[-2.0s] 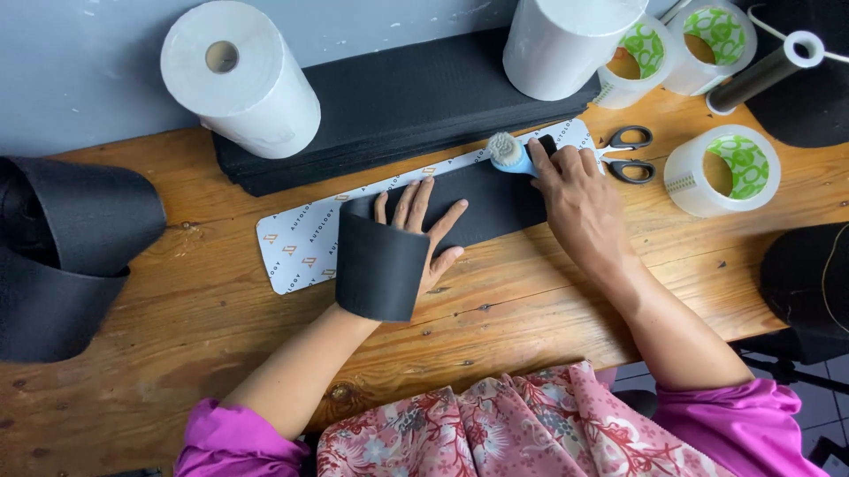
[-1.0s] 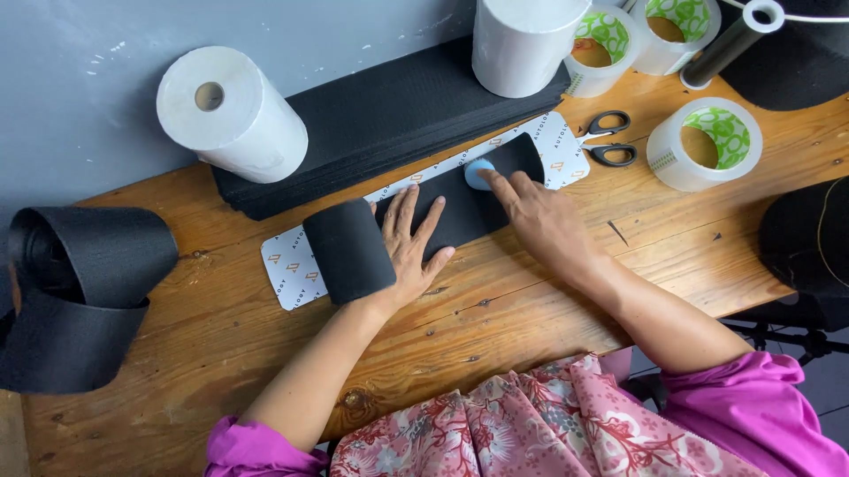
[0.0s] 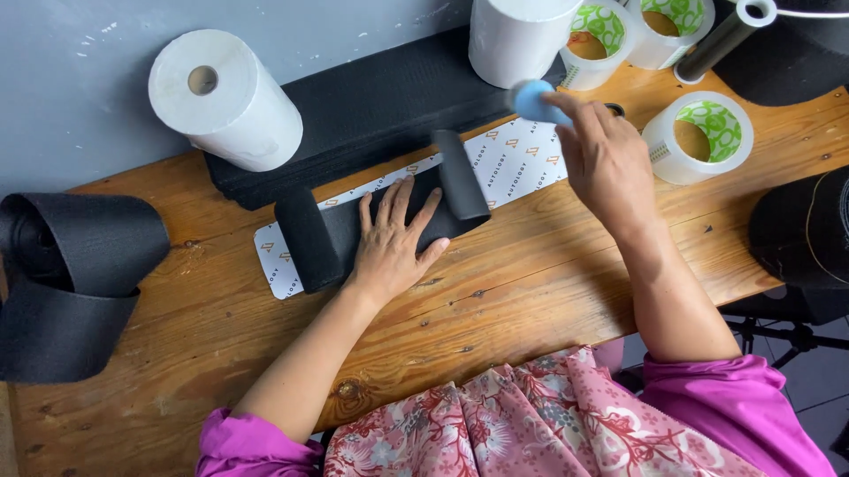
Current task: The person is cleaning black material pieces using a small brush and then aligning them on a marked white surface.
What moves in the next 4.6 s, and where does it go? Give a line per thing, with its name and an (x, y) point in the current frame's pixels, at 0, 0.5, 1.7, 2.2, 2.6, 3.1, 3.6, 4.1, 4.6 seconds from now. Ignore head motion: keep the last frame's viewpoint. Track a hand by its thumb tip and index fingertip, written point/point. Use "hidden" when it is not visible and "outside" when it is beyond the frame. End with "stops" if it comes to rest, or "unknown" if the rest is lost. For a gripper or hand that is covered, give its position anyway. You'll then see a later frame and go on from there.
black fabric strip: (385, 221) (404, 207) (416, 207) (420, 203) (420, 203) (419, 202) (413, 205) (398, 209) (402, 210)
small light blue brush: (549, 106) (477, 200) (504, 156) (548, 179) (542, 158) (562, 196) (505, 167) (507, 275) (521, 276)
left hand: (446, 239)/(439, 192) (443, 238)/(445, 209) (439, 233)/(458, 200) (441, 234)/(458, 200) (440, 233)/(458, 200) (438, 233)/(454, 198) (440, 234)/(453, 198) (439, 230)/(444, 192) (441, 235)/(445, 191)
right hand: (558, 128)/(550, 95) (483, 207)/(466, 178) (510, 158)/(499, 145) (556, 181)/(547, 171) (548, 162)/(536, 150) (578, 195)/(548, 188) (512, 174)/(499, 163) (502, 275)/(486, 277) (490, 180)/(508, 119)

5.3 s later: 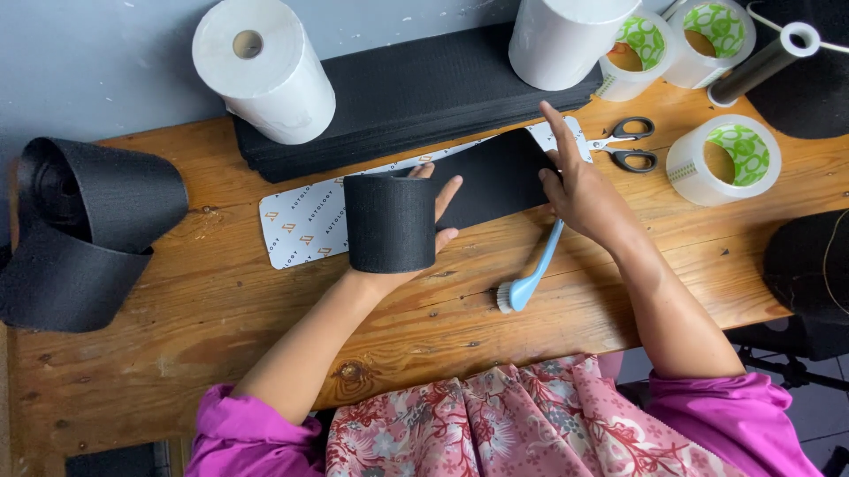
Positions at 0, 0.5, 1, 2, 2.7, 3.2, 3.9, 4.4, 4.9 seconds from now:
black fabric strip: (444, 196) (435, 182) (425, 191) (429, 191) (430, 189) (426, 194) (430, 182) (437, 185) (420, 182)
left hand: (455, 231)/(461, 178) (335, 195)/(324, 155) (291, 217)/(264, 174) (261, 207)/(257, 186) (272, 211)/(271, 169) (361, 260)/(359, 172) (390, 223)/(371, 154) (397, 211)/(386, 174) (388, 210)/(379, 175)
right hand: (546, 178)/(542, 107) (596, 147)/(581, 136) (572, 157)/(595, 158) (597, 150)/(589, 139) (589, 155)/(578, 142) (579, 160)/(569, 148) (582, 160)/(570, 151) (593, 157)/(591, 148) (552, 148)/(566, 102)

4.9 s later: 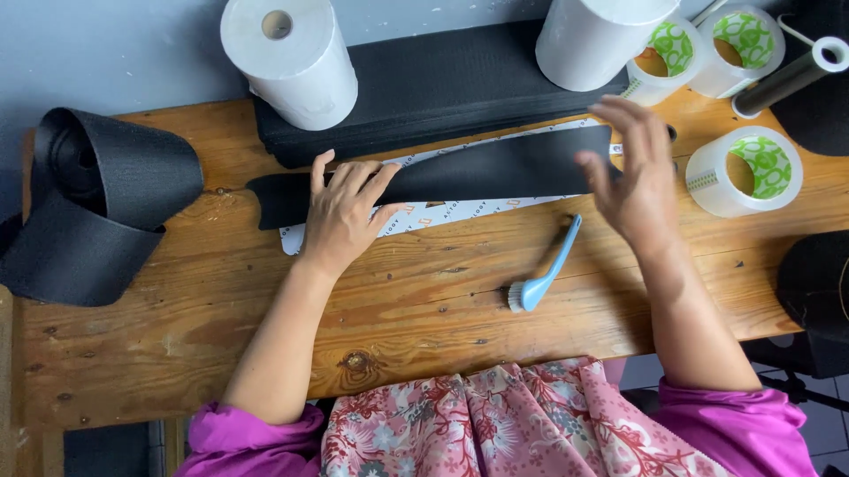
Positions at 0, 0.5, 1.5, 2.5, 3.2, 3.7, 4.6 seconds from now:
black fabric strip: (438, 176) (447, 195) (450, 194) (445, 196) (434, 192) (419, 185) (436, 176)
left hand: (404, 202)/(398, 166) (414, 214)/(406, 175) (429, 209)/(430, 182) (436, 208)/(435, 185) (421, 202)/(422, 183) (406, 203)/(401, 170) (390, 177)/(378, 173)
right hand: (576, 150)/(594, 104) (483, 242)/(491, 144) (485, 194)/(486, 183) (466, 204)/(462, 174) (504, 190)/(510, 162) (538, 197)/(552, 120) (601, 109)/(590, 95)

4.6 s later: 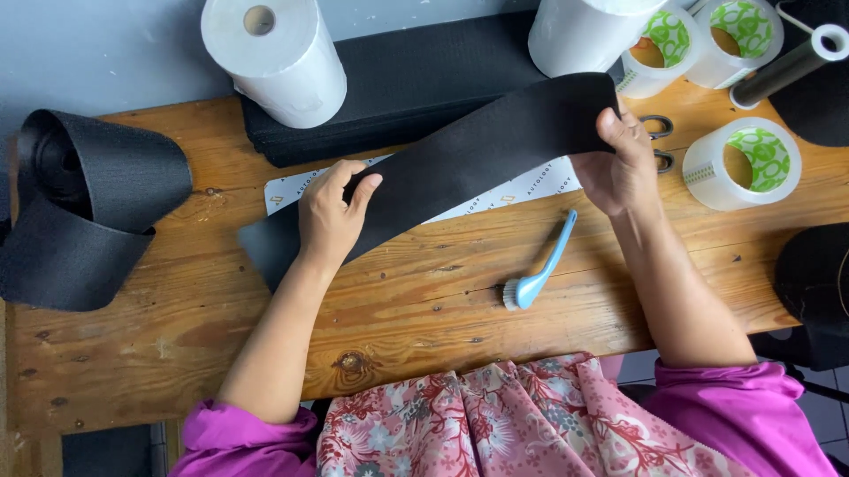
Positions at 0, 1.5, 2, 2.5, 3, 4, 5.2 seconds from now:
black fabric strip: (427, 175) (431, 169) (426, 206) (447, 190) (446, 194) (442, 203) (426, 151)
left hand: (381, 177)/(369, 173) (366, 168)/(362, 185) (390, 182)/(384, 193) (384, 187)/(370, 189) (365, 188)/(359, 205) (372, 188)/(370, 200) (199, 145)/(216, 170)
right hand: (594, 104)/(583, 90) (585, 109)/(567, 112) (491, 202)/(481, 181) (616, 92)/(601, 103) (597, 111)/(584, 123) (607, 98)/(620, 137) (653, 79)/(651, 118)

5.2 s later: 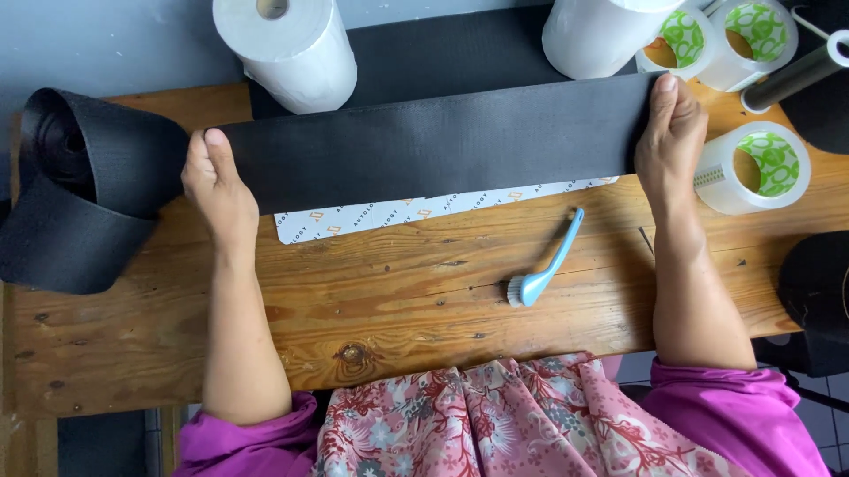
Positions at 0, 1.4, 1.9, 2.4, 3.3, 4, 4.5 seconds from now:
black fabric strip: (438, 146) (463, 177) (461, 227) (453, 223) (411, 247) (505, 182) (535, 157)
left hand: (208, 134)/(225, 159) (373, 195)/(370, 157) (437, 230)/(437, 182) (346, 206)/(341, 155) (384, 185)/(379, 180) (409, 265)/(424, 199) (347, 235)/(342, 208)
right hand: (670, 80)/(665, 119) (620, 95)/(611, 133) (567, 163)/(568, 187) (599, 141)/(594, 172) (474, 259)/(472, 161) (575, 127)/(572, 135) (730, 73)/(718, 49)

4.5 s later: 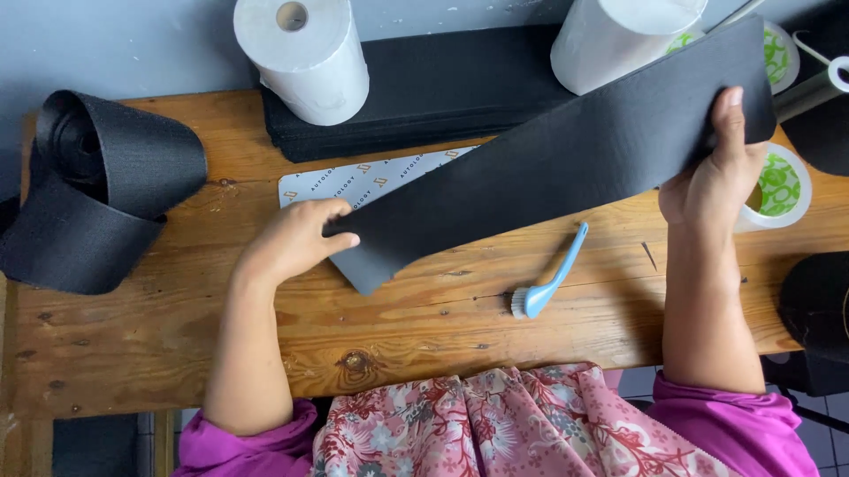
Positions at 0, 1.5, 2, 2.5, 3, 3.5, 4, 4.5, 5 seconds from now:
black fabric strip: (544, 170) (450, 192) (451, 192) (455, 187) (451, 192) (454, 192) (456, 192) (451, 185) (446, 190)
left hand: (354, 241)/(350, 214) (281, 192)/(276, 170) (287, 190)/(287, 179) (318, 195)/(327, 151) (354, 247)/(380, 170) (379, 267)/(379, 178) (350, 233)/(354, 159) (337, 208)/(341, 168) (330, 199)/(343, 161)
right hand: (738, 94)/(725, 71) (613, 163)/(600, 155) (613, 156)/(600, 148) (607, 161)/(593, 150) (624, 160)/(611, 146) (625, 156)/(627, 155) (618, 161)/(619, 161) (583, 169)/(597, 109) (553, 245)/(545, 145)

